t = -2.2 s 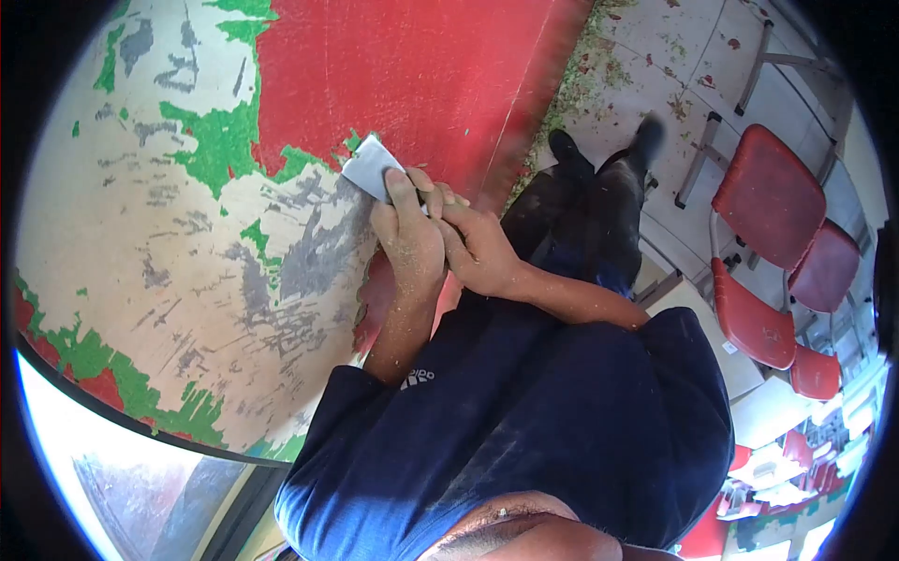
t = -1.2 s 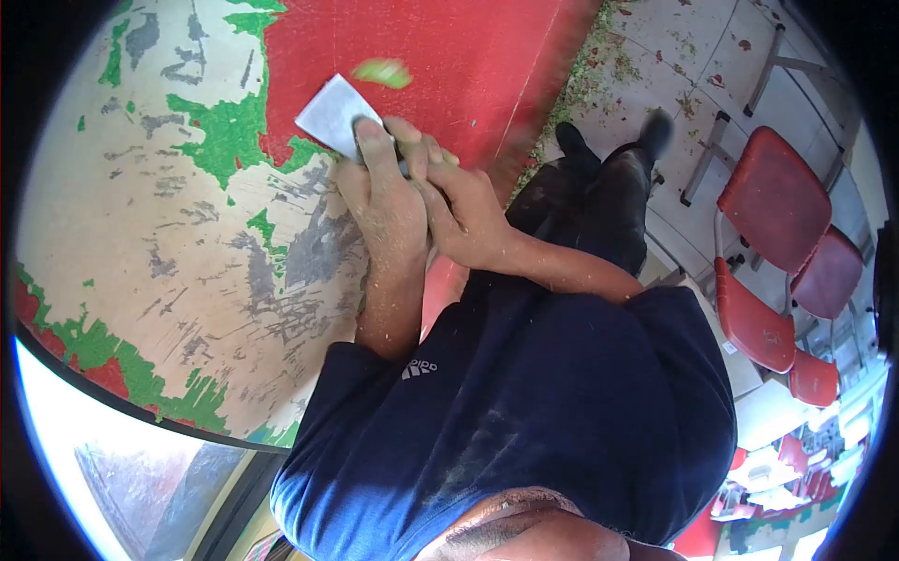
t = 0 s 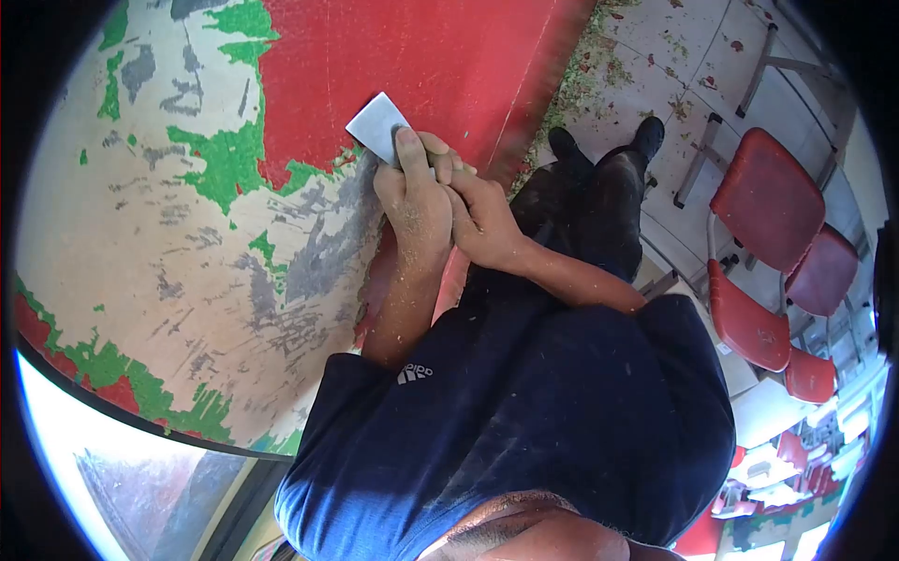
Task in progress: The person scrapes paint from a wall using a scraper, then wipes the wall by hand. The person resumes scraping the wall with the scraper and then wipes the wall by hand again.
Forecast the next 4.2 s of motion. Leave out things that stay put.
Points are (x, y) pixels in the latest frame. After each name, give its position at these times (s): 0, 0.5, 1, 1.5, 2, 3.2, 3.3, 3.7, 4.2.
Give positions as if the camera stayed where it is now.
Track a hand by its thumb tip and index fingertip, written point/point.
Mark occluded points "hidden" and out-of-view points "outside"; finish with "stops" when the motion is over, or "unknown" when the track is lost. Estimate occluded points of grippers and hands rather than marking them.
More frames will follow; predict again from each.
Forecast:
metal paint scraper with wooden handle: (389, 137) (398, 142) (407, 168) (399, 148) (389, 136) (363, 162) (343, 150) (376, 193) (367, 178)
left hand: (405, 140)/(441, 164) (412, 139)/(444, 169) (421, 153)/(452, 176) (411, 142)/(447, 162) (402, 127)/(445, 151) (374, 159)/(417, 180) (356, 140)/(407, 163) (382, 172)/(425, 193) (382, 166)/(425, 184)
right hand: (450, 210)/(443, 197) (449, 205)/(442, 192) (456, 212)/(449, 204) (459, 203)/(447, 191) (452, 191)/(438, 182) (432, 211)/(411, 188) (426, 205)/(401, 161) (433, 220)/(413, 195) (439, 220)/(425, 206)

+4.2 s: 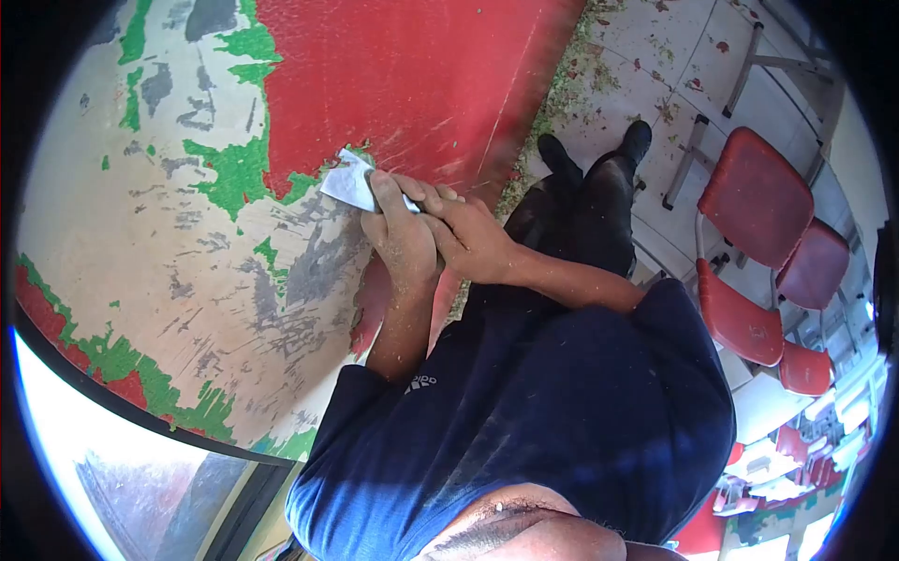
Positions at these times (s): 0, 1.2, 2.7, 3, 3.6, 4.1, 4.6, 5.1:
metal paint scraper with wooden handle: (361, 188) (375, 199) (332, 212) (351, 211) (352, 185) (369, 199) (448, 155) (823, 252)
left hand: (375, 177)/(415, 193) (388, 184)/(424, 202) (341, 190)/(384, 210) (362, 191)/(402, 219) (369, 173)/(408, 202) (385, 183)/(418, 215) (418, 218)/(421, 192) (484, 173)/(471, 139)
right hand: (429, 227)/(415, 214) (438, 231)/(426, 222) (395, 234)/(379, 205) (415, 233)/(400, 217) (419, 224)/(401, 205) (424, 231)/(408, 219) (481, 177)/(465, 207) (819, 274)/(780, 260)

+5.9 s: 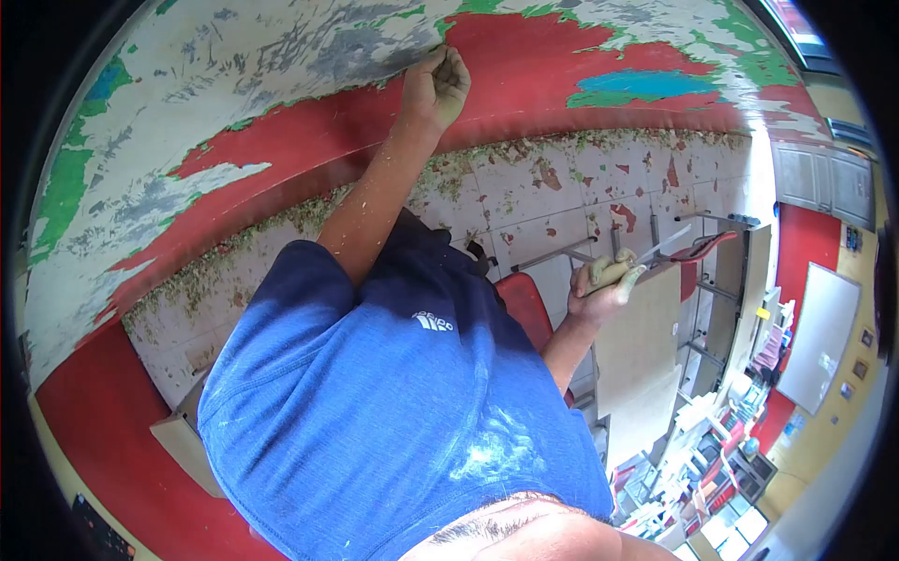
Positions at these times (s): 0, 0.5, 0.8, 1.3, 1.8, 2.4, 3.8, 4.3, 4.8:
metal paint scraper with wooden handle: (646, 255) (639, 263) (627, 233) (461, 87) (445, 59) (445, 59) (446, 34) (435, 34) (422, 58)
left hand: (437, 50)/(438, 50) (450, 60)/(442, 54) (474, 77)/(476, 57) (470, 55)/(491, 77) (453, 50)/(455, 73) (454, 55)/(455, 75) (462, 48)/(454, 72) (455, 46)/(449, 71) (448, 57)/(438, 81)
right hand: (646, 271)/(617, 257) (643, 267)/(617, 254) (624, 248)/(608, 227) (441, 127)/(442, 101) (408, 108)/(407, 97) (410, 106)/(412, 93) (421, 91)/(421, 80) (412, 94)/(413, 77) (411, 108)/(412, 94)

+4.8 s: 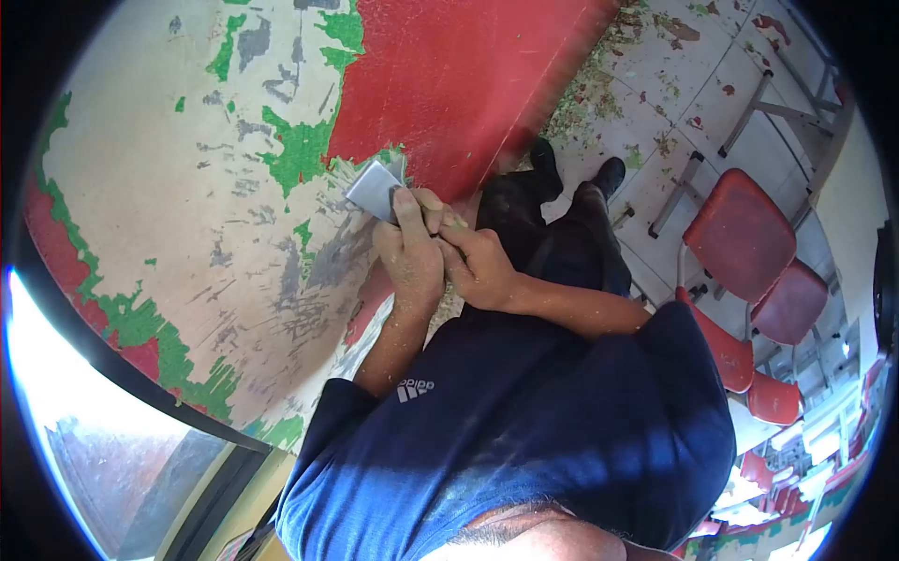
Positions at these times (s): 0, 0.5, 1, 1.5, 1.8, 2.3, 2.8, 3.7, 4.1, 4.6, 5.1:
metal paint scraper with wooden handle: (384, 198) (386, 150) (383, 135) (398, 178) (399, 176) (383, 166) (375, 152) (399, 165) (388, 163) (365, 149) (374, 189)
left hand: (396, 176)/(423, 201) (406, 145)/(441, 164) (410, 132)/(440, 156) (417, 162)/(444, 184) (417, 154)/(445, 182) (408, 151)/(433, 180) (399, 142)/(424, 168) (419, 144)/(448, 165) (412, 154)/(439, 175) (389, 140)/(420, 163) (389, 163)/(424, 182)
right hand: (439, 238)/(425, 225) (437, 218)/(426, 205) (438, 208)/(428, 190) (449, 228)/(439, 207) (450, 225)/(435, 203) (438, 223)/(425, 206) (435, 213)/(421, 200) (451, 213)/(439, 204) (445, 217)/(434, 209) (433, 211)/(421, 206) (439, 225)/(431, 223)

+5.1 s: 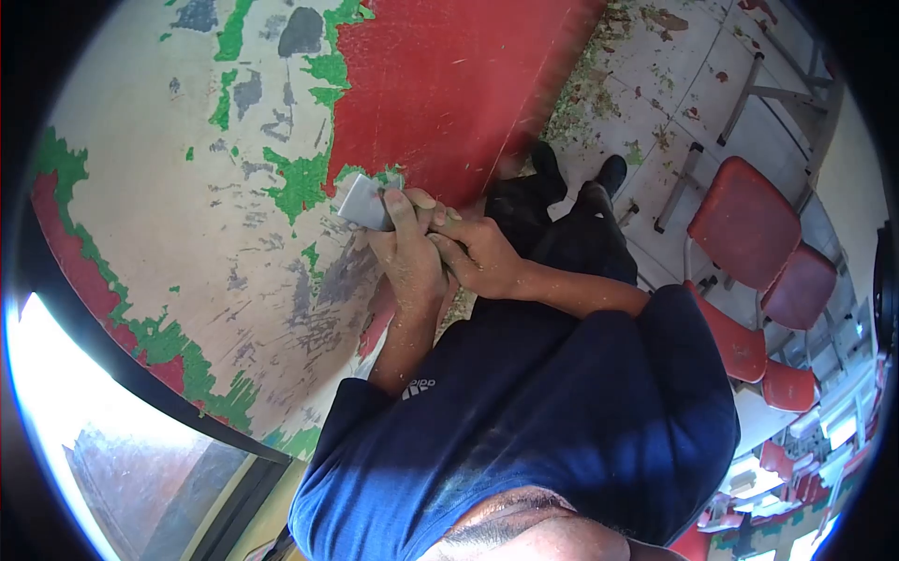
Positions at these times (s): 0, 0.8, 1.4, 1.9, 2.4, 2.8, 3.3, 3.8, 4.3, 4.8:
metal paint scraper with wooden handle: (374, 209) (347, 199) (373, 187) (366, 215) (363, 219) (357, 219) (352, 221) (370, 217) (369, 216) (389, 210)
left hand: (385, 184)/(419, 200) (373, 180)/(401, 201) (390, 172)/(419, 198) (381, 197)/(415, 215) (377, 194)/(406, 215) (369, 194)/(402, 212) (361, 204)/(392, 225) (384, 203)/(419, 225) (384, 186)/(410, 207) (404, 195)/(432, 215)
right hand: (438, 239)/(430, 238) (425, 233)/(419, 233) (438, 232)/(430, 227) (427, 247)/(417, 240) (429, 249)/(413, 244) (426, 251)/(420, 251) (422, 249)/(413, 245) (433, 242)/(421, 241) (433, 241)/(418, 234) (444, 237)/(438, 245)

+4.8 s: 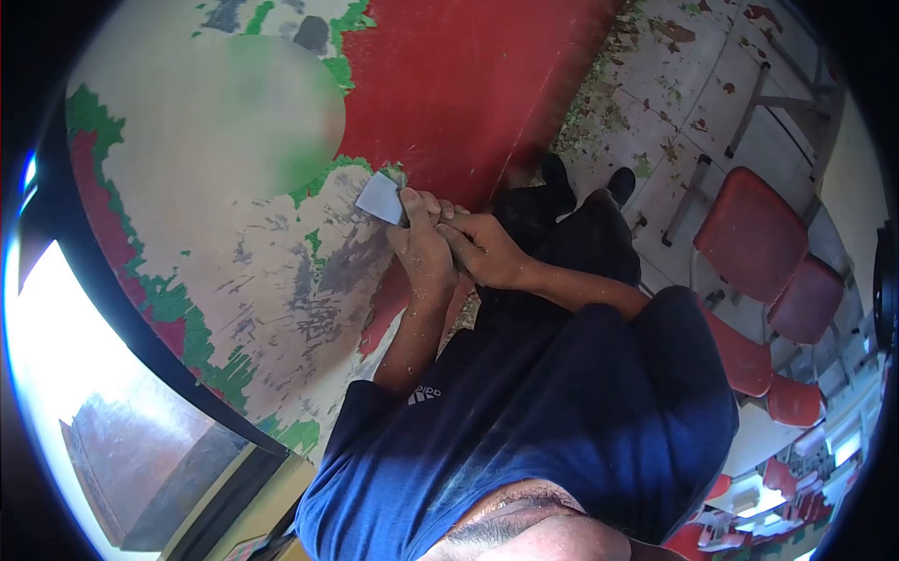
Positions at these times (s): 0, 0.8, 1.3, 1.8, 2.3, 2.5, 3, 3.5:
metal paint scraper with wooden handle: (391, 205) (385, 183) (400, 188) (342, 152) (685, 195) (706, 217) (661, 299) (395, 267)
left hand: (404, 191)/(430, 211) (402, 176)/(427, 192) (412, 174)/(437, 195) (373, 150)/(395, 136) (485, 220)/(476, 186) (496, 232)/(488, 193) (507, 294)/(508, 246) (365, 268)/(407, 251)
right hand: (442, 233)/(437, 241) (443, 215)/(428, 218) (449, 219)/(441, 225) (412, 183)/(389, 195) (687, 195)/(666, 185) (710, 225)/(689, 214) (666, 314)/(654, 280) (430, 297)/(414, 259)

